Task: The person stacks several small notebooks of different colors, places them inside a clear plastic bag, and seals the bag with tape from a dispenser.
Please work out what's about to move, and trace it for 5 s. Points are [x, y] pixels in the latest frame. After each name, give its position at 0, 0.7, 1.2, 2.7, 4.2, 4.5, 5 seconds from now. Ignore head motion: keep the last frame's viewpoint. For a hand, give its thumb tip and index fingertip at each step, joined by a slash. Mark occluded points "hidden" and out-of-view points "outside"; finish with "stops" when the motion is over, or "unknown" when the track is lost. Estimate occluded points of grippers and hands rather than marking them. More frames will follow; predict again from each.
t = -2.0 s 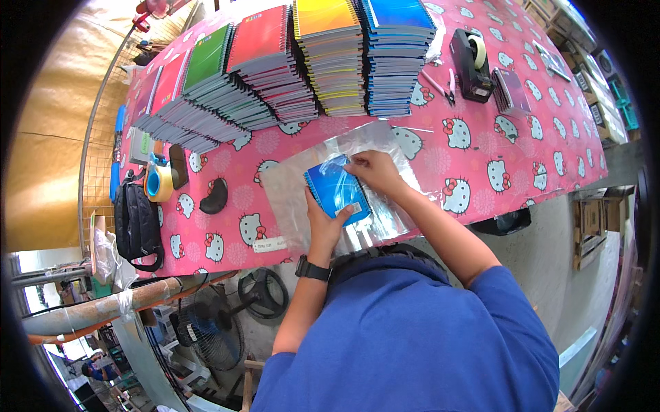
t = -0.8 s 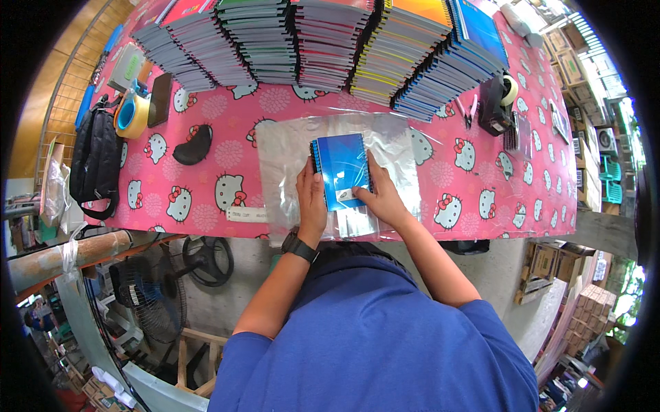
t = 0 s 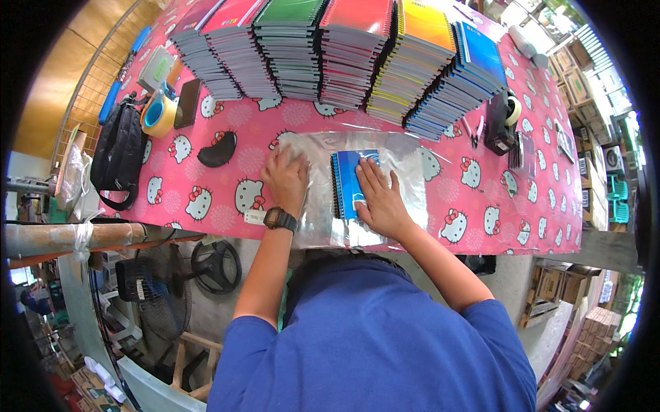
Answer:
left hand: [306, 165]/[299, 146] [290, 175]/[289, 166] [337, 151]/[334, 144] [281, 260]/[296, 228] [356, 197]/[360, 163] [352, 199]/[356, 165] [348, 197]/[349, 163]
right hand: [359, 203]/[362, 167] [355, 200]/[356, 166] [334, 178]/[348, 186] [351, 177]/[355, 183] [349, 229]/[368, 172] [480, 159]/[497, 147] [512, 126]/[519, 125]

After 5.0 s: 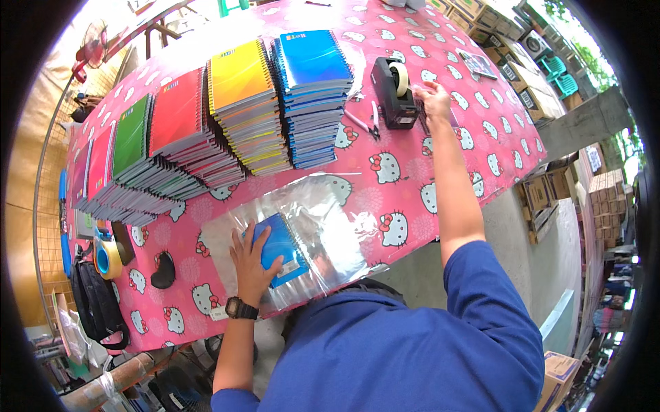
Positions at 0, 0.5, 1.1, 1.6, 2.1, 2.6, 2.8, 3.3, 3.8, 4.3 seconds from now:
stack of small spiral notebooks with blue and purple outer covers: [276, 249] [276, 249] [283, 246] [283, 241] [298, 239] [293, 247] [295, 245] [294, 242] stops
clear plastic wrapping bag: [280, 245] [282, 244] [283, 242] [283, 240] [298, 239] [293, 245] [295, 245] [294, 242] stops
left hand: [282, 260]/[268, 230] [286, 258]/[270, 228] [280, 261]/[255, 238] [295, 259]/[260, 221] [298, 256]/[276, 221] [270, 265]/[243, 224] [288, 265]/[269, 241] [281, 282]/[283, 249] [288, 276]/[299, 248] [289, 274]/[297, 249]
right hand: [413, 92]/[421, 86] [381, 146]/[387, 140] [317, 249]/[320, 228] [311, 258]/[296, 213] [312, 241]/[314, 203] [334, 238]/[334, 202] [337, 256]/[326, 233] [340, 266]/[301, 255] [385, 145]/[383, 138] [407, 104]/[410, 109]

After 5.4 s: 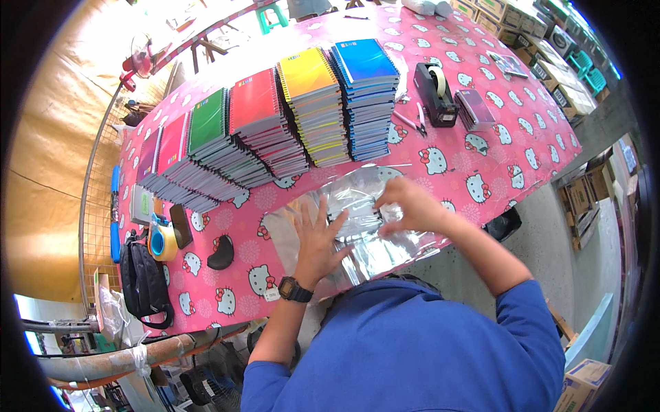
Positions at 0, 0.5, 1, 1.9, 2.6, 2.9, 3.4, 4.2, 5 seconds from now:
stack of small spiral notebooks with blue and purple outer covers: [354, 217] [352, 217] [348, 223] [354, 223] [355, 224] [360, 220] [384, 186] [376, 211] [375, 211]
clear plastic wrapping bag: [354, 216] [352, 216] [348, 223] [354, 223] [355, 224] [360, 220] [385, 182] [376, 206] [375, 211]
left hand: [349, 248]/[345, 209] [355, 238]/[338, 198] [342, 225]/[335, 213] [376, 242]/[359, 213] [380, 253]/[363, 214] [380, 252]/[352, 208] [386, 227]/[340, 176] [346, 197]/[349, 187] [380, 252]/[377, 236]
right hand: [379, 232]/[384, 213] [354, 210]/[348, 203] [357, 235]/[358, 219] [448, 98]/[452, 102] [353, 220]/[356, 205] [358, 207]/[375, 202] [406, 227]/[388, 193] [399, 181]/[390, 177] [413, 229]/[395, 218]

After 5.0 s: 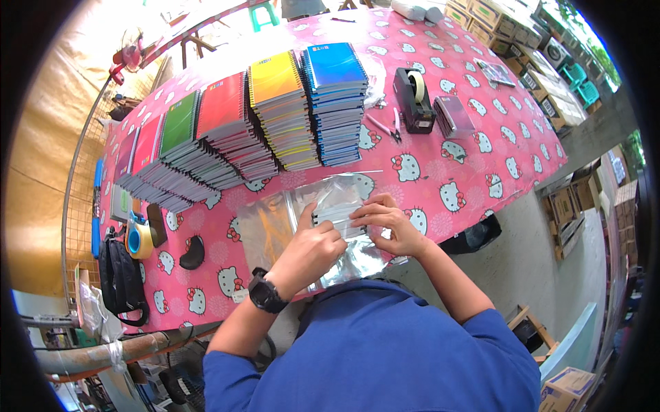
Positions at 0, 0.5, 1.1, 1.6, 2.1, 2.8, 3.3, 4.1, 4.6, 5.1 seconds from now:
stack of small spiral notebooks with blue and purple outer covers: [338, 218] [336, 225] [339, 219] [339, 223] [340, 220] [338, 224] [341, 231] [340, 224] [340, 231] [334, 230]
clear plastic wrapping bag: [338, 218] [336, 225] [339, 218] [339, 222] [340, 219] [338, 224] [341, 231] [340, 221] [340, 231] [334, 230]
left hand: [341, 260]/[339, 243] [313, 260]/[319, 226] [328, 262]/[342, 232] [331, 260]/[341, 233] [332, 261]/[343, 232] [330, 256]/[339, 225] [345, 242]/[343, 236] [331, 226]/[323, 206] [338, 239]/[333, 211] [329, 221]/[315, 201]
right hand: [377, 237]/[359, 226] [375, 253]/[344, 239] [359, 223]/[346, 212] [427, 109]/[435, 113] [433, 134]/[436, 138] [372, 221]/[381, 201] [352, 246]/[348, 219] [341, 213]/[338, 202] [352, 246]/[343, 220] [340, 232]/[346, 220]

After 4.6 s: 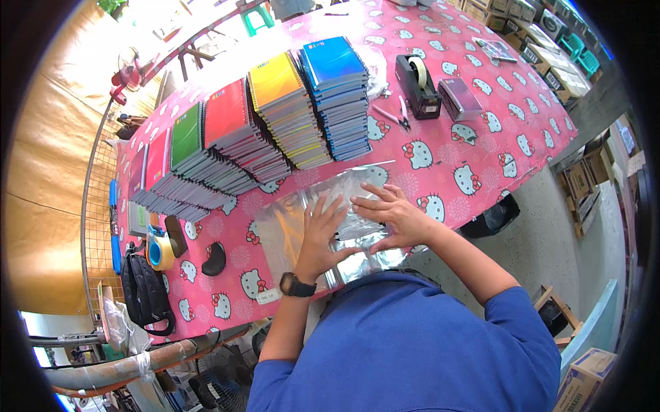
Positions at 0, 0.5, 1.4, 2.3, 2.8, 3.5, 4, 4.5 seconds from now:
stack of small spiral notebooks with blue and purple outer covers: [357, 225] [349, 224] hidden [351, 225] [358, 225] [497, 89] [472, 88] [472, 88]
clear plastic wrapping bag: [357, 225] [349, 224] hidden [351, 225] [358, 225] [497, 89] [472, 88] [472, 88]
left hand: [355, 233]/[347, 205] [345, 216]/[329, 197] unknown
right hand: [371, 239]/[359, 213] [357, 226]/[362, 213] [425, 88]/[432, 91] [354, 222]/[366, 202] [363, 205]/[371, 205] [493, 102]/[505, 88] [452, 94]/[463, 83] [361, 209]/[353, 186]

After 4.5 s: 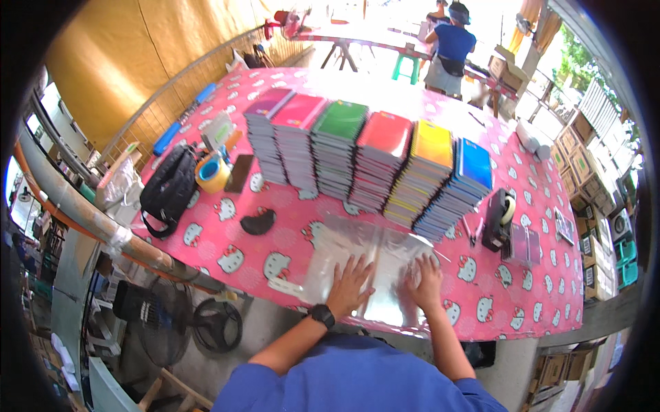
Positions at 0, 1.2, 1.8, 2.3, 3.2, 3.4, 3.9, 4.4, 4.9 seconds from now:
purple spiral notebook: [268, 102] [262, 209] [328, 251] [337, 264] [328, 259] [324, 259] stops
pink spiral notebook: [300, 110] [282, 116] [347, 261] [352, 276] [339, 297] [339, 299] hidden hidden hidden
green spiral notebook: [341, 118] [341, 118] [340, 113] [340, 113] [345, 271] [343, 272] [345, 260] [358, 264] [357, 257]
red spiral notebook: [385, 134] [385, 134] [385, 134] [385, 134] [384, 129] [377, 134] [335, 289] [341, 267] [344, 267]
red spiral notebook: hidden hidden hidden hidden hidden [406, 109] [353, 230] [353, 230] [393, 221]
left hand: [370, 289]/[367, 264] [242, 205]/[253, 199] [328, 254]/[329, 245] [339, 272]/[337, 259] [339, 265]/[336, 259] [336, 264]/[335, 258] [327, 257]/[331, 250] [332, 262]/[331, 253] [338, 268]/[334, 254]
right hand: [404, 277]/[412, 257] [273, 141]/[264, 124] [317, 139]/[322, 122] [334, 119]/[340, 115] [378, 141]/[376, 135] [410, 150]/[412, 143] [365, 281]/[363, 276] [367, 266]/[368, 259] [401, 232]/[403, 223]

